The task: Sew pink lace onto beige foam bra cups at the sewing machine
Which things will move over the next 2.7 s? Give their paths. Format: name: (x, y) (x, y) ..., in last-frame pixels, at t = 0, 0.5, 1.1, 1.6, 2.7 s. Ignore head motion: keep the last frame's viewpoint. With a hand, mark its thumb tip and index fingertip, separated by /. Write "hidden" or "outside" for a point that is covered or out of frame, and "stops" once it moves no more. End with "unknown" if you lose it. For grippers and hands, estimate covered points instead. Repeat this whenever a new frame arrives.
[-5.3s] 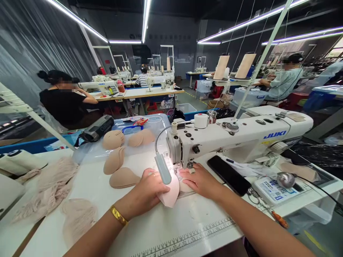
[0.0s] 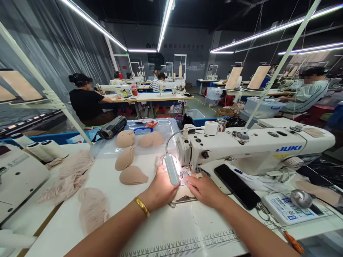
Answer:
beige foam bra cup with pink lace: (178, 180) (163, 163) stops
pink lace piece: (93, 208) (93, 208) (124, 224) outside (160, 234)
left hand: (177, 183)/(178, 184) (163, 232)/(165, 216) (110, 221)/(112, 225) outside/(149, 228) (132, 155)/(128, 157)
right hand: (190, 184)/(186, 183) (191, 189)/(186, 184) (158, 226)/(154, 215) (149, 252)/(155, 246) (171, 192)/(174, 197)

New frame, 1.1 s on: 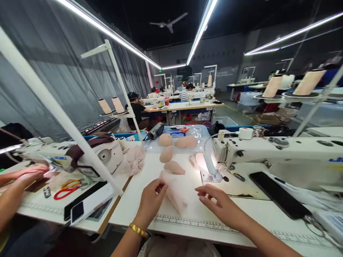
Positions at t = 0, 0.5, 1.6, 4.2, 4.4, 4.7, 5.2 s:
pink lace piece: (175, 191) (208, 223) (200, 204) (204, 173) (186, 169) (188, 171) (188, 172)
beige foam bra cup: (166, 154) (166, 154) (169, 151) hidden hidden (207, 179) (208, 181)
left hand: (167, 186)/(167, 190) (196, 204)/(193, 195) (173, 150)/(170, 151) unknown
right hand: (200, 195)/(195, 192) (203, 194)/(202, 200) (208, 178)/(209, 184) (210, 178)/(214, 181) (212, 180)/(215, 183) (220, 184)/(216, 187) (224, 187)/(218, 190)

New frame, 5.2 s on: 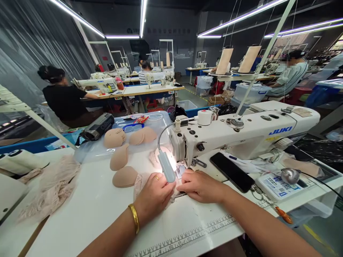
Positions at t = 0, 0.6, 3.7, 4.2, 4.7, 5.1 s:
pink lace piece: (145, 184) (144, 184) hidden hidden (181, 218) (172, 223)
beige foam bra cup: (171, 183) (171, 183) hidden hidden (182, 220) (179, 231)

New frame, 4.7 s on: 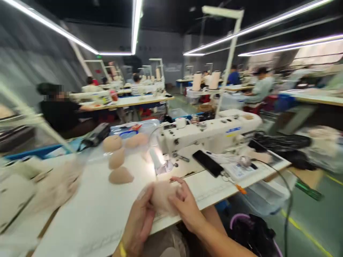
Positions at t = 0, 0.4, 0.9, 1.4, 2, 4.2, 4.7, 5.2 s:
pink lace piece: (164, 196) (157, 199) (156, 202) (150, 186) (167, 208) (168, 188) (170, 179) (168, 175)
beige foam bra cup: (165, 198) (162, 204) (162, 204) (155, 198) (164, 187) (164, 182) (166, 177) (165, 173)
left hand: (152, 183)/(154, 182) (152, 191)/(155, 186) (154, 189)/(156, 186) (143, 183)/(148, 179) (160, 201)/(159, 203) unknown
right hand: (167, 200)/(171, 181) (169, 198)/(171, 182) (169, 199)/(171, 182) (168, 213)/(169, 178) (172, 174)/(168, 180) (175, 181)/(171, 186) (176, 172)/(171, 175) (175, 168)/(172, 170)

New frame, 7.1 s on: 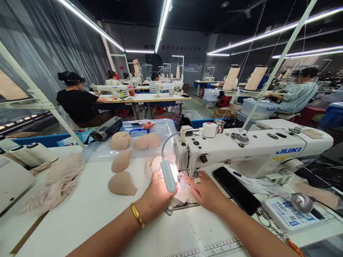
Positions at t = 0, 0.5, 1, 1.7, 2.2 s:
right hand: (194, 185)/(186, 184) (194, 181)/(189, 180) (192, 187)/(188, 190) (193, 193)/(193, 199) (192, 191)/(189, 195)

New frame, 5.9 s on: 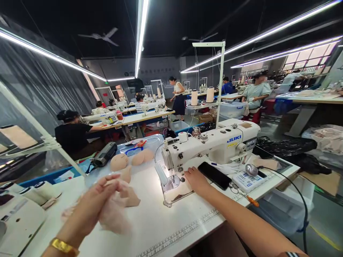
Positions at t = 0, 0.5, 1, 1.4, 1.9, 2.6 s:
bunch of pink lace pieces: (102, 203) (75, 215) (97, 229) (76, 227) stops
pink lace piece: (115, 214) outside (163, 210) (165, 214) (166, 218) (168, 229)
small metal scissors: hidden (168, 210) (192, 194) (204, 188) stops
left hand: (120, 178)/(119, 176) (164, 218)/(162, 195) (103, 204)/(103, 189) (162, 234)/(168, 227) (160, 216)/(159, 224) (133, 203)/(136, 206)
right hand: (190, 177)/(187, 177) (173, 211)/(174, 211) (193, 194)/(195, 196) (171, 209)/(173, 208) (169, 210)/(171, 214) (169, 195)/(171, 197)

